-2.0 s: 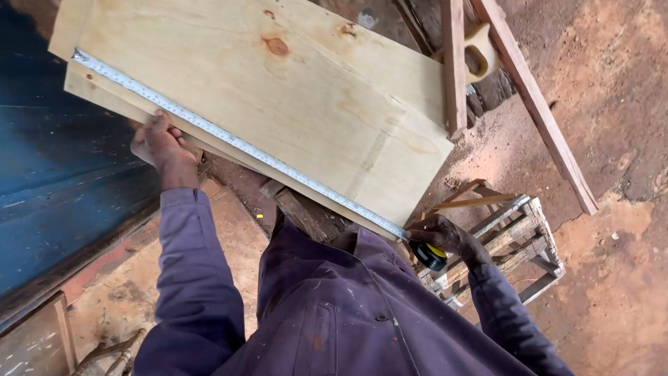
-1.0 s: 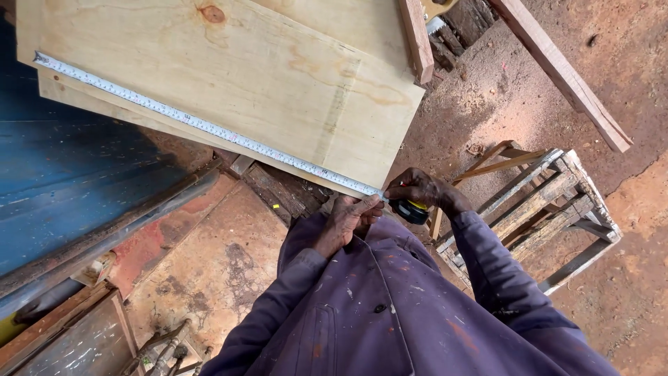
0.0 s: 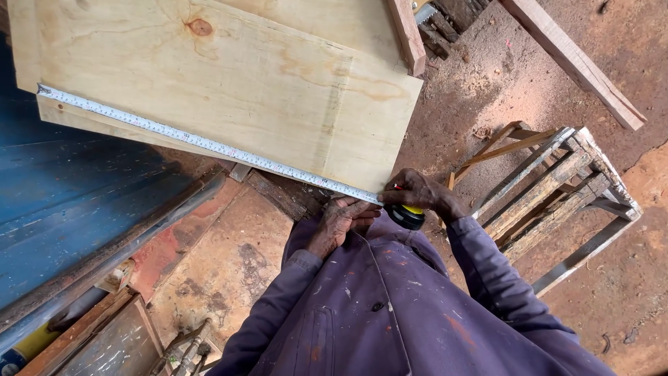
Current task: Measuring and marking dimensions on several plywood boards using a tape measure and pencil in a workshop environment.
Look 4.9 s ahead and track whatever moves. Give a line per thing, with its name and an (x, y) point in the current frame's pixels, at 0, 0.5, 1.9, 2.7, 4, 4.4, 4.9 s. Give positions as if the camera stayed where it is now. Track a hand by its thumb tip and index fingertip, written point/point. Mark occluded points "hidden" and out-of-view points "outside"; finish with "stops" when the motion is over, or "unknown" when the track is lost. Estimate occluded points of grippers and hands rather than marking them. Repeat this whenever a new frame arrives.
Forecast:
black and yellow tape measure: (405, 214) (414, 209) (408, 196) (390, 204) (389, 200) (389, 201) (406, 199)
red pencil: (397, 187) (406, 182) (440, 177) (415, 200) (414, 196) (415, 195) (434, 180)
left hand: (370, 202)/(378, 201) (367, 198)/(373, 201) (384, 195)/(386, 205) (384, 193)/(386, 201) (385, 192)/(387, 200) (384, 192)/(386, 200) (380, 201)/(385, 210)
right hand: (376, 201)/(398, 207) (385, 196)/(385, 201) (491, 158)/(430, 165) (399, 196)/(396, 191) (399, 193)/(393, 187) (397, 191)/(392, 186) (407, 170)/(404, 181)

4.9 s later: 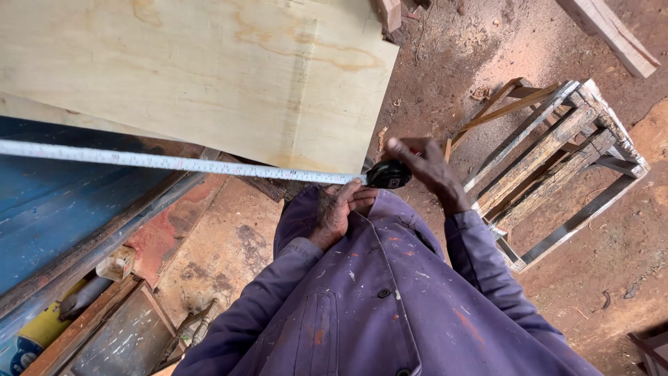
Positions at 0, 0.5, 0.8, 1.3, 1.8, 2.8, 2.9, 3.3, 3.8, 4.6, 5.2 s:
black and yellow tape measure: (388, 174) (376, 210) (393, 214) (407, 186) (419, 155) (436, 118) (439, 115) (442, 102) (441, 101) (435, 94) (429, 101)
red pencil: (415, 153) (419, 153) (421, 153) (424, 154) (420, 120) (449, 90) (453, 84) (455, 70) (455, 67) (458, 52) (438, 65)
left hand: (362, 179)/(368, 187) (357, 193)/(357, 203) (344, 192)/(354, 205) (278, 107)/(295, 135) (246, 41)/(266, 72) (293, 46)/(291, 72) (293, 46)/(291, 72) (291, 41)/(293, 75) (383, 101)/(387, 126) (403, 69)/(417, 66) (404, 76)/(416, 79)
right hand: (386, 144)/(385, 155) (354, 193)/(354, 196) (371, 195)/(393, 204) (388, 162)/(383, 166) (404, 123)/(400, 133) (415, 92)/(414, 102) (418, 87)/(415, 100) (420, 77)/(418, 84) (415, 79)/(415, 87) (429, 60)/(430, 60) (426, 59)/(425, 51)

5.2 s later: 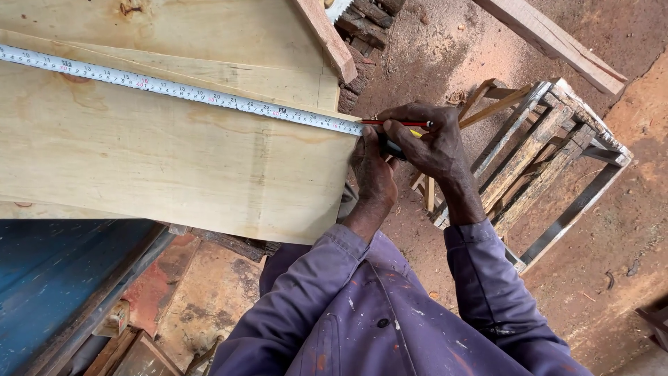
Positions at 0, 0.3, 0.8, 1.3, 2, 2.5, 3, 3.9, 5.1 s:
black and yellow tape measure: (397, 145) (395, 145) (394, 145) (394, 146) (401, 146) (334, 204) (296, 240) (259, 288) (164, 243)
red pencil: (397, 123) (398, 122) (397, 122) (396, 122) (433, 110) (439, 167) (412, 147) hidden (347, 209)
short wooden batten: (325, 37) (325, 37) (325, 37) (325, 37) (325, 37) (325, 37) (325, 37) outside (324, 108)
left hand: (367, 125)/(381, 124) (366, 126)/(380, 124) (366, 124)/(381, 124) (366, 124)/(382, 124) (366, 125)/(386, 120) (306, 179)/(328, 175) (279, 216)/(296, 213) (239, 263)/(271, 252) (168, 207)/(191, 220)
right hand: (384, 119)/(382, 111) (386, 115)/(382, 111) (383, 117)/(380, 112) (381, 117)/(380, 112) (422, 104)/(415, 92) (429, 163)/(419, 148) (398, 139)/(391, 127) (312, 27)/(340, 53) (313, 210)/(329, 212)

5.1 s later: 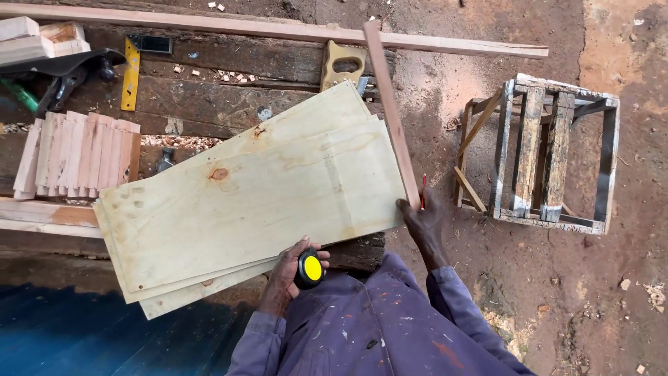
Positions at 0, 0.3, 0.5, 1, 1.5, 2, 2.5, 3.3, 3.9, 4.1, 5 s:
black and yellow tape measure: (309, 269) (296, 263) (281, 221) (270, 215) stops
red pencil: (423, 191) (432, 192) (426, 214) (416, 225) (410, 225) (412, 218) (418, 216) (417, 219) (417, 218) (417, 218) (442, 180)
short wooden batten: (391, 115) (393, 124) (395, 145) (385, 156) (388, 148) (387, 144) (390, 143) (386, 142) (386, 143) (386, 142) (387, 147)
left hand: (307, 237)/(321, 246) (298, 230)/(301, 241) (293, 213)/(275, 207) (368, 172)/(345, 154) (388, 147)/(373, 114) (385, 146)/(370, 114) stops
right hand: (400, 203)/(411, 200) (406, 203)/(419, 199) (404, 220)/(417, 224) (400, 224)/(403, 224) (396, 221)/(397, 226) (399, 218)/(400, 221) (404, 215)/(405, 217) (402, 217)/(404, 219) (402, 215)/(407, 217) (402, 214)/(407, 216) (447, 176)/(436, 169)

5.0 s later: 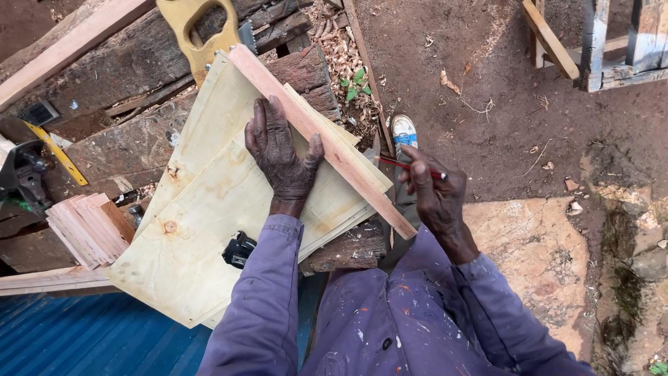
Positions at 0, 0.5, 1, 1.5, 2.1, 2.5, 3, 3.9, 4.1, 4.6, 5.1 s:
black and yellow tape measure: (239, 251) (239, 251) (239, 251) (239, 251) (239, 251) (239, 251) (239, 251) (271, 276) (310, 290) (333, 344) (399, 343)
red pencil: (412, 168) (308, 98) (362, 157) (409, 208) (403, 218) (438, 199) (180, 119) hidden hidden hidden (401, 273)
short wooden batten: (320, 141) (318, 140) (320, 138) (319, 135) (338, 131) (336, 87) (140, 103) (147, 85) stops
left hand: (319, 134)/(274, 100) (317, 132)/(271, 101) (317, 131)/(274, 99) (317, 130)/(274, 99) (314, 135)/(269, 103) (318, 252)/(284, 239) (252, 293)/(242, 290) (269, 289)/(264, 258) (300, 299)/(321, 286) (307, 350)/(308, 332) (179, 322)/(191, 311)
right hand: (417, 162)/(402, 148) (304, 94)/(293, 87) (358, 154)/(348, 152) (402, 205)/(395, 202) (397, 229)/(401, 227) (421, 206)/(436, 213) (171, 136)/(191, 122) (304, 305)/(297, 265) (304, 318)/(304, 280) (310, 335)/(322, 321) (383, 284)/(396, 286)

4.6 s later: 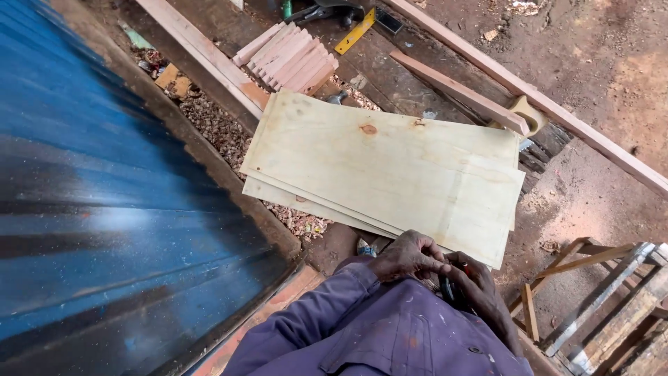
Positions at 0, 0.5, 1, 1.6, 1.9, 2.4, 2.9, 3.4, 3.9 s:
black and yellow tape measure: (451, 287) (499, 325) (513, 273) (519, 282) (497, 301) (432, 248) (399, 214) (459, 266) (533, 335)
red pencil: hidden (508, 298) (529, 288) (555, 276) (532, 293) (448, 223) (405, 189) (469, 242) (547, 314)
plywood board with a large knot: (381, 175) (381, 175) (364, 171) (364, 172) (341, 163) (410, 194) (417, 189) (406, 188) (379, 177)
left hand: (451, 270)/(442, 265) (329, 165)/(333, 170) (310, 195)/(312, 202) (313, 189)/(314, 198) (321, 186)/(310, 187) (374, 197)/(374, 204) (374, 197)/(373, 208) (364, 192)/(365, 204) (352, 196)/(348, 203)
right hand: (447, 266)/(441, 271) (482, 295)/(472, 308) (510, 246)/(509, 257) (528, 263)/(518, 259) (508, 276)/(497, 272) (422, 219)/(421, 235) (384, 194)/(392, 207) (446, 240)/(455, 255) (521, 306)/(526, 321)

